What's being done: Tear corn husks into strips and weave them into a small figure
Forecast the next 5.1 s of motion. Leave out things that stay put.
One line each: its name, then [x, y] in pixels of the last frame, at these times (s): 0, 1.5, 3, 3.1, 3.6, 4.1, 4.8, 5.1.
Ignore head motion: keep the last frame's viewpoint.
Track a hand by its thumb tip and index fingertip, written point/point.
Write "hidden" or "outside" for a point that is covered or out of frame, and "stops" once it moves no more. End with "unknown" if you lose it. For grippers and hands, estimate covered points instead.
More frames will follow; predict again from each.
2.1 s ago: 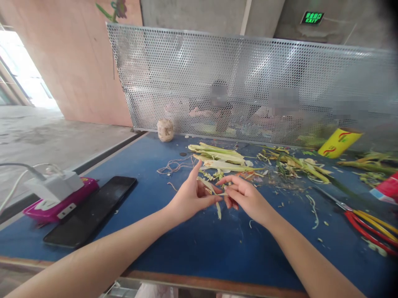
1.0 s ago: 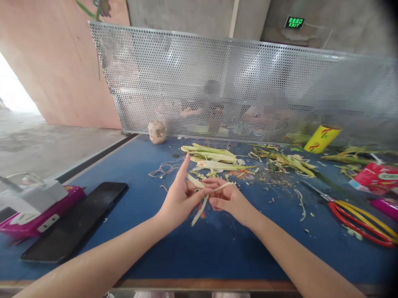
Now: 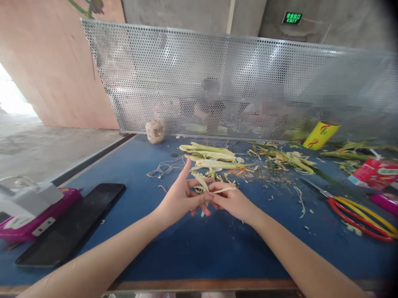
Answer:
left hand: [213, 196]/[186, 157] [207, 190]/[195, 163] [209, 193]/[197, 164] [209, 193]/[197, 165] [209, 191]/[197, 165] [209, 194]/[197, 165] [208, 202]/[202, 167] [213, 201]/[203, 167]
right hand: [205, 194]/[209, 201] [210, 192]/[211, 186] [212, 188]/[216, 193] [212, 188]/[216, 193] [208, 201]/[208, 187] [210, 195]/[211, 196] [210, 191]/[219, 204] [210, 191]/[219, 204]

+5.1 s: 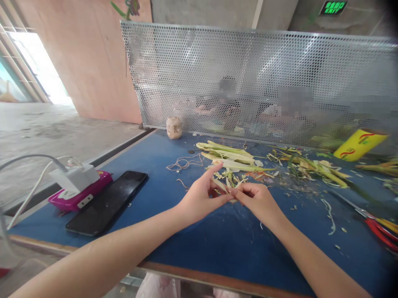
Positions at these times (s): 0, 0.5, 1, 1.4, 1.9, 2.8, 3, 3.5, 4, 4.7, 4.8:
left hand: [234, 199]/[223, 165] [230, 193]/[214, 163] [230, 202]/[211, 162] [228, 194]/[209, 160] [233, 206]/[207, 162] [232, 201]/[214, 162] [231, 201]/[216, 162] [231, 204]/[218, 163] [233, 200]/[217, 162] [229, 199]/[216, 162] [228, 199]/[216, 161]
right hand: [229, 189]/[237, 204] [235, 191]/[234, 194] [229, 195]/[231, 197] [231, 197]/[232, 195] [230, 198]/[227, 196] [239, 200]/[239, 203] [240, 198]/[240, 200] [238, 199]/[238, 201] [237, 198]/[238, 200] stops

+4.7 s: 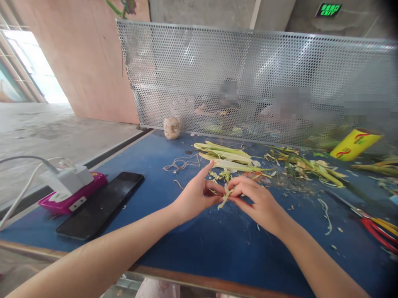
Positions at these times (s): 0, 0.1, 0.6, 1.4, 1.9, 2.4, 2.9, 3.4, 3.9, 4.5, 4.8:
woven corn husk strip figure: [226, 195] [227, 195] [226, 193] [229, 190] [228, 186] [229, 185] [230, 182] [229, 186] [229, 190] [226, 192] [225, 194]
left hand: [225, 200]/[213, 162] [225, 200]/[213, 162] [224, 197]/[213, 159] [228, 196]/[216, 159] [228, 191]/[211, 162] [226, 190]/[206, 158] [226, 199]/[214, 163] [228, 194]/[219, 166] [226, 192]/[220, 166] [230, 195]/[219, 165] [230, 194]/[223, 170]
right hand: [234, 197]/[234, 203] [233, 197]/[234, 203] [233, 199]/[231, 202] [231, 195]/[233, 193] [224, 196]/[223, 185] [224, 193]/[227, 194] [232, 184]/[232, 185] [228, 189]/[230, 190] [229, 190]/[233, 195] [220, 204]/[226, 197] [227, 189]/[222, 192]

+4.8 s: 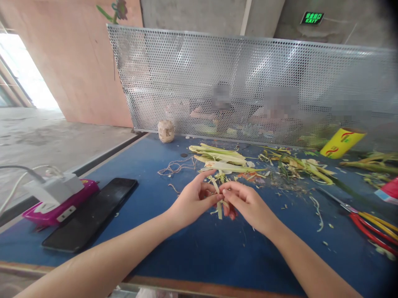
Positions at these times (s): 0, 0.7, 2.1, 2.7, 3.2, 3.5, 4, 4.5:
left hand: [224, 196]/[217, 173] [230, 202]/[218, 172] [227, 204]/[219, 165] [221, 196]/[195, 152] [225, 202]/[196, 152] [220, 190]/[197, 156] [220, 189]/[194, 153] [224, 195]/[198, 157]
right hand: [221, 192]/[217, 195] [225, 193]/[227, 197] [234, 188]/[246, 202] [219, 196]/[217, 191] [222, 193]/[223, 196] [220, 195]/[222, 200] [219, 194]/[220, 199] [224, 193]/[225, 173]

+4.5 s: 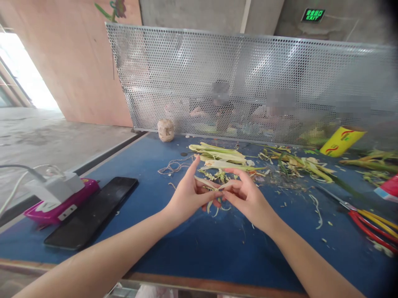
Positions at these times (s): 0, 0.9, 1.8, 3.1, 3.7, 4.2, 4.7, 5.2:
left hand: [223, 193]/[198, 156] [223, 199]/[193, 155] [222, 191]/[198, 159] [223, 196]/[203, 157] [220, 189]/[206, 170] [222, 186]/[203, 166] [223, 188]/[205, 166] [217, 181]/[205, 170]
right hand: [223, 192]/[224, 172] [224, 192]/[221, 188] [222, 190]/[220, 188] [220, 201]/[218, 201] [220, 197]/[215, 199] [221, 196]/[218, 201] stops

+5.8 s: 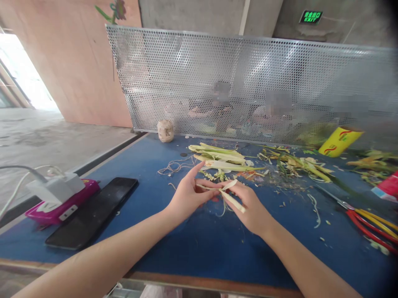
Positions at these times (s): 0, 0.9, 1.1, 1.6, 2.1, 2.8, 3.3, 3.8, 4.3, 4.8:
woven corn husk strip figure: [221, 190] [218, 190] [219, 190] [217, 192] [217, 190] [219, 194] [219, 198] [217, 192] stops
left hand: [222, 192]/[206, 163] [217, 192]/[210, 170] [220, 191]/[211, 169] [216, 186]/[211, 170] [221, 191]/[203, 165] [222, 198]/[201, 163] [226, 203]/[209, 164] [218, 185]/[201, 159] [220, 185]/[203, 159] [222, 201]/[201, 159]
right hand: [222, 195]/[214, 193] [220, 193]/[215, 188] [222, 192]/[216, 191] [220, 194]/[215, 194] [221, 188]/[215, 190] [222, 187]/[223, 190] [224, 187]/[224, 193] [220, 189]/[217, 189] [217, 193]/[221, 198] [218, 196]/[219, 195]

